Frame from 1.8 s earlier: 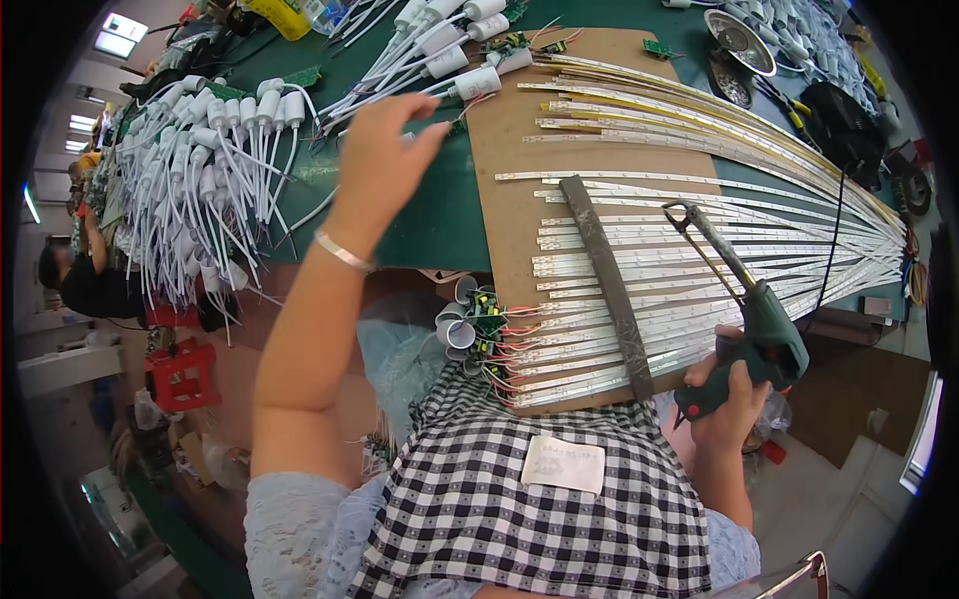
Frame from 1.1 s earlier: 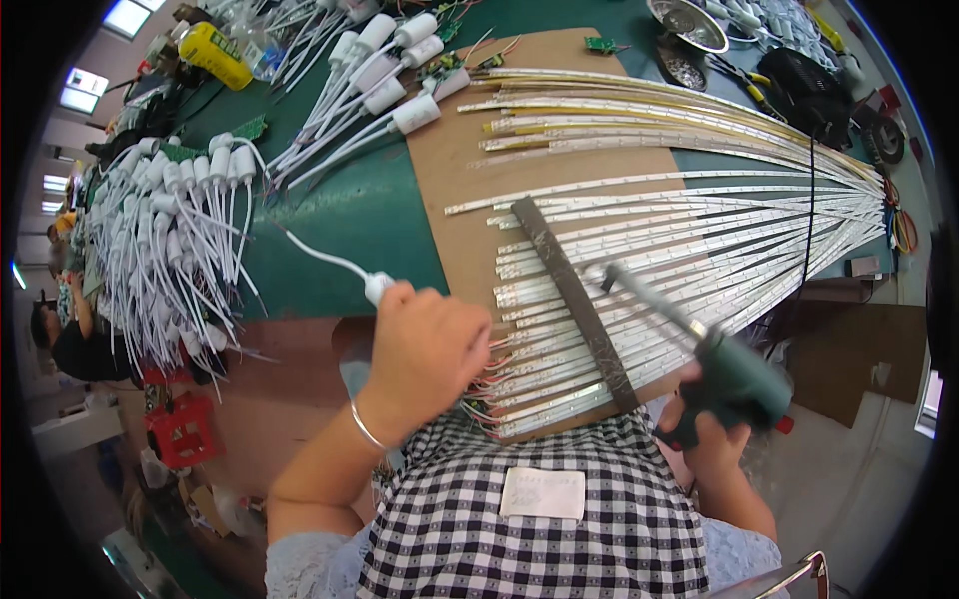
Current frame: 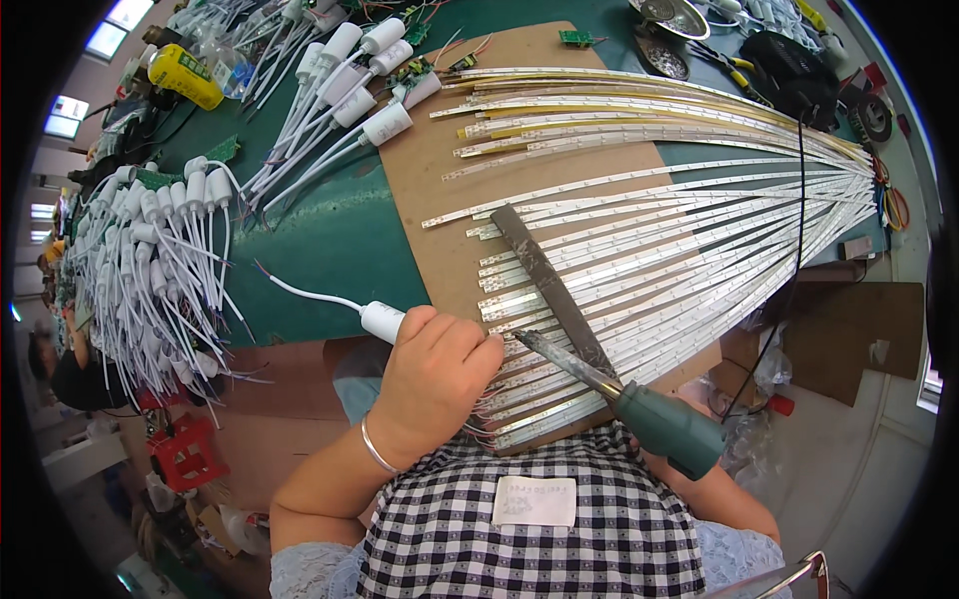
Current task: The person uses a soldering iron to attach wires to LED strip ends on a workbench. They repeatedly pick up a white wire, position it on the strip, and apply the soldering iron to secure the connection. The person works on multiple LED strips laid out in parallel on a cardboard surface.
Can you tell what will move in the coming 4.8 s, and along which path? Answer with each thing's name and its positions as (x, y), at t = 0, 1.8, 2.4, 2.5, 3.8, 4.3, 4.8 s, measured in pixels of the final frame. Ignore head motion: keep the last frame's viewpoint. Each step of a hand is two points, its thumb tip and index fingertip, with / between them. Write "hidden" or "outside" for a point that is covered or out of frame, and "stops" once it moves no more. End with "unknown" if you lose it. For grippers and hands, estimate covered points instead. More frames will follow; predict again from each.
right hand: (652, 433)/(627, 402) (641, 431)/(630, 410) (635, 446)/(625, 418) (633, 448)/(628, 414) (642, 444)/(634, 416) stops

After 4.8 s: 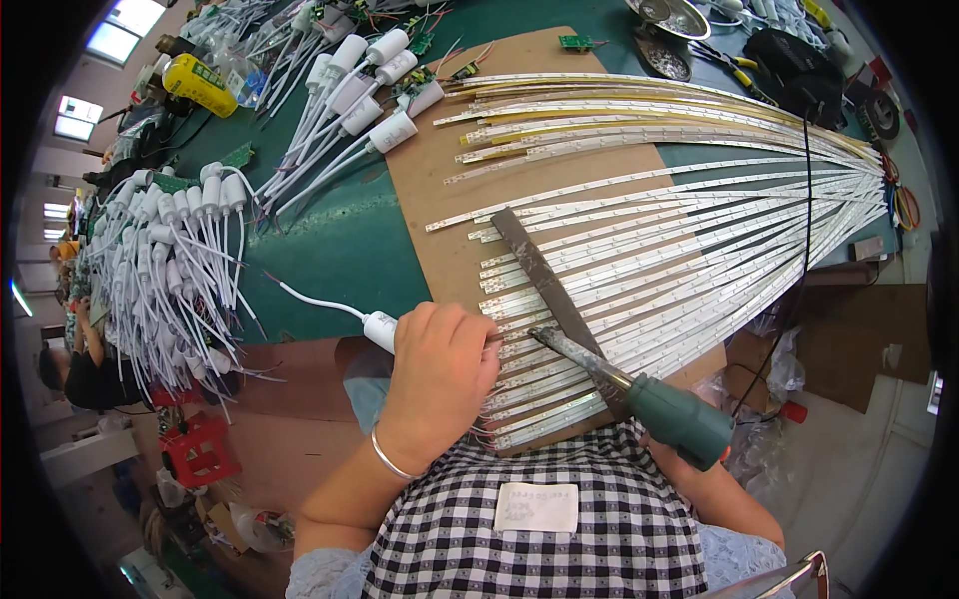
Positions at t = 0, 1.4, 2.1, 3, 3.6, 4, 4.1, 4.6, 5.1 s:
green soldering gun: (676, 418) (661, 420) (687, 422) (682, 427) (679, 424) (670, 425) (668, 426) (694, 423) (705, 410)
right hand: (648, 445)/(641, 418) (637, 435)/(631, 416) (650, 433)/(640, 413) (651, 440)/(639, 413) (642, 444)/(639, 412) (639, 447)/(627, 423) (639, 448)/(626, 425) (648, 436)/(646, 407) (669, 431)/(661, 396)

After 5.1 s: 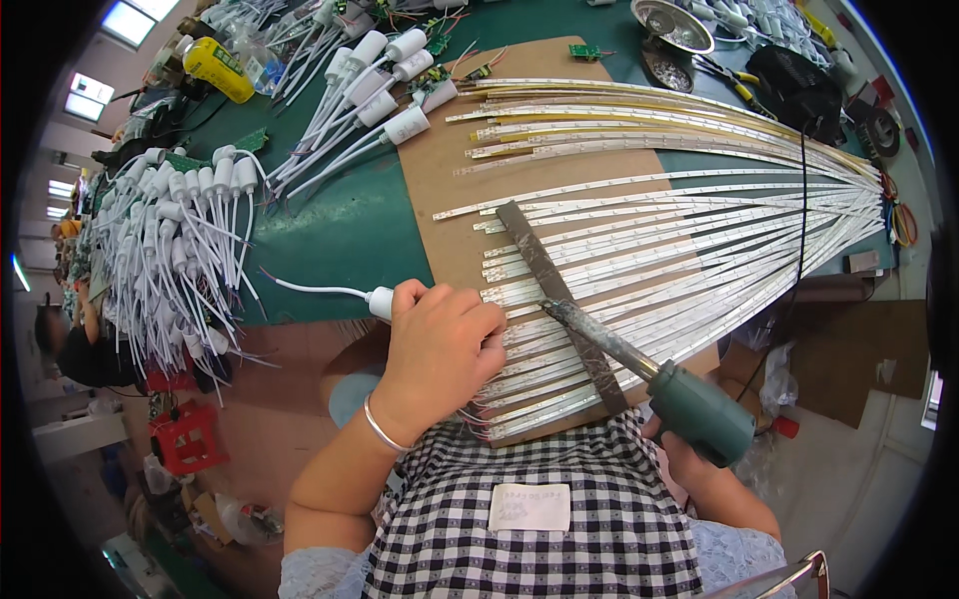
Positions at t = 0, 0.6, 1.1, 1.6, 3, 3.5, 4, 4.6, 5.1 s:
green soldering gun: (697, 409) (716, 407) (682, 413) (665, 413) (846, 133) (776, 272) (749, 232) (748, 227) (743, 222)
white LED driver with wire: (382, 302) (381, 304) (384, 304) (389, 301) (378, 307) (366, 292) (409, 348) (414, 335) (414, 335)
left hand: (492, 335)/(492, 336) (484, 340)/(482, 336) (489, 336)/(485, 337) (490, 336)/(490, 334) (484, 339)/(478, 337) (462, 329)/(451, 305) (449, 405)/(395, 332) (488, 409)/(453, 338) (488, 366)/(493, 347)
right hand: (661, 429)/(654, 394) (676, 430)/(674, 386) (647, 435)/(644, 401) (638, 435)/(633, 409) (821, 164)/(815, 142) (762, 299)/(756, 258) (742, 260)/(725, 231) (742, 251)/(724, 223) (736, 245)/(720, 216)

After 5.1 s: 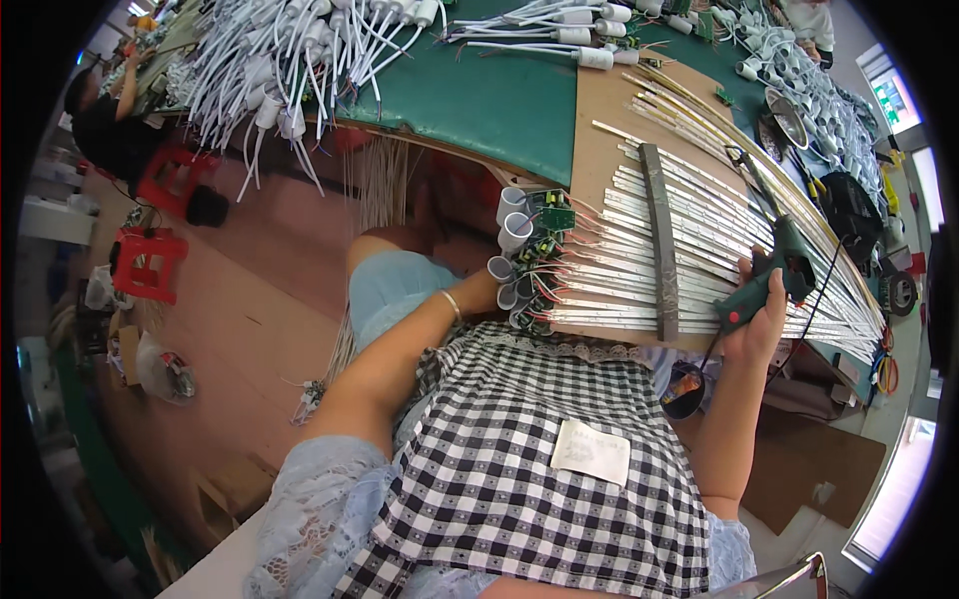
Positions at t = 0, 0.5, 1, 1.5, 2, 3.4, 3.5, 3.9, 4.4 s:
green soldering gun: (787, 262) (783, 261) (788, 268) (788, 277) (787, 292) (784, 286) (784, 286) (808, 303) (723, 288)
white LED driver with wire: hidden hidden hidden hidden hidden (602, 56) (605, 59) (615, 14) (567, 182)
left hand: (518, 295)/(530, 282) (447, 270)/(458, 225) (465, 213)/(490, 222) (475, 210)/(488, 215) (559, 112)/(589, 81) (647, 65)/(638, 49) (643, 68)/(637, 54) (668, 13)/(673, 21) (629, 267)/(632, 258)
right hand: (778, 275)/(771, 254) (774, 273)/(768, 254) (777, 275)/(770, 257) (778, 287)/(768, 268) (777, 304)/(770, 282) (772, 299)/(770, 281) (769, 296)/(768, 278) (791, 308)/(788, 285) (664, 298)/(676, 275)

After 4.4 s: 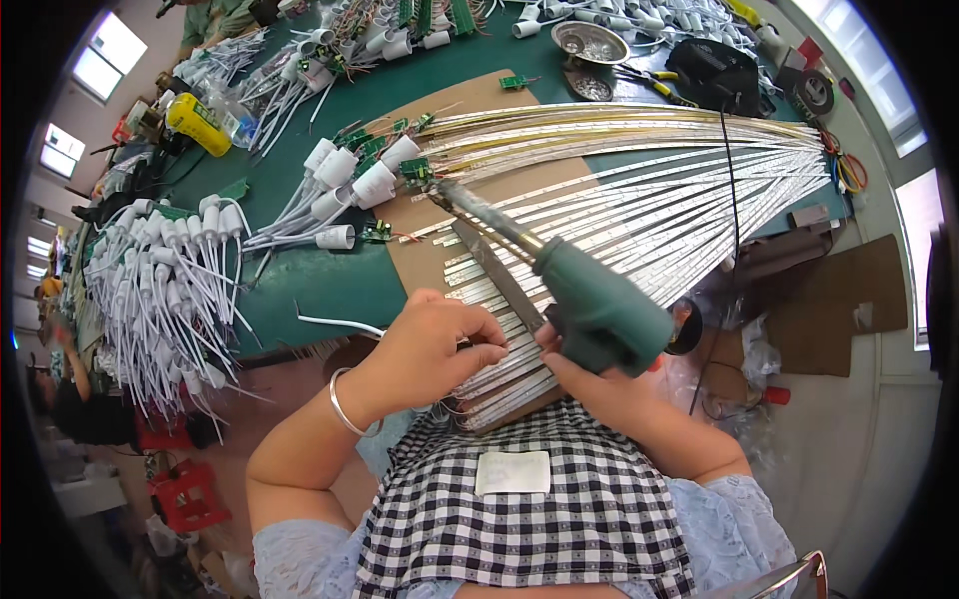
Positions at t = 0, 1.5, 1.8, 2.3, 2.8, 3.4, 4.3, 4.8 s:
green soldering gun: (599, 304) (670, 307) (665, 295) (656, 308) (655, 341) (637, 378) (617, 384) (622, 385)
white LED driver with wire: (397, 335) (368, 319) (370, 321) (372, 321) (355, 323) stops
left hand: (495, 360)/(494, 349) (463, 326)/(458, 323) (462, 327)/(456, 328) (462, 322)/(458, 325) (453, 341)/(449, 337) (449, 332)/(441, 335) stops
right hand: (544, 361)/(546, 328) (639, 355)/(629, 347) (634, 345)/(627, 328) (637, 359)/(629, 352) (623, 385)/(616, 357) (611, 412)/(596, 378) (596, 409)/(587, 388) (596, 403)/(589, 380)

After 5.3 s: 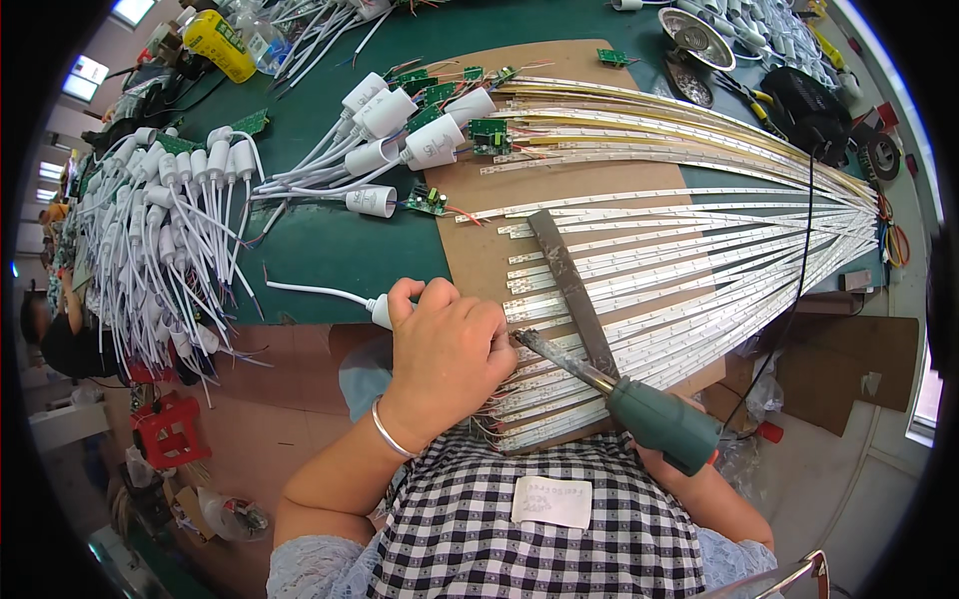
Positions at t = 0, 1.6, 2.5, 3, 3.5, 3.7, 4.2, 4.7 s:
green soldering gun: (659, 421) (683, 413) (658, 417) (688, 417) (713, 407) (716, 402) (716, 396) (710, 389)
white LED driver with wire: (384, 310) (393, 309) (390, 310) (389, 312) (386, 321) (384, 325) (389, 383) (389, 383)
white LED driver with wire: (372, 201) (372, 201) (372, 201) (372, 201) (372, 201) (372, 201) (355, 204) (342, 317)
left hand: (493, 337)/(490, 341) (494, 346)/(495, 343) (500, 332)/(497, 333) (499, 333)/(497, 334) (500, 329)/(498, 330) (503, 330)/(499, 331) (447, 228)/(453, 209) (433, 355)/(430, 350)
right hand: (636, 436)/(633, 415) (657, 436)/(651, 397) (631, 443)/(625, 419) (651, 433)/(643, 408) (674, 432)/(668, 388) (678, 430)/(675, 384) (677, 425)/(679, 380) (676, 421)/(677, 369)

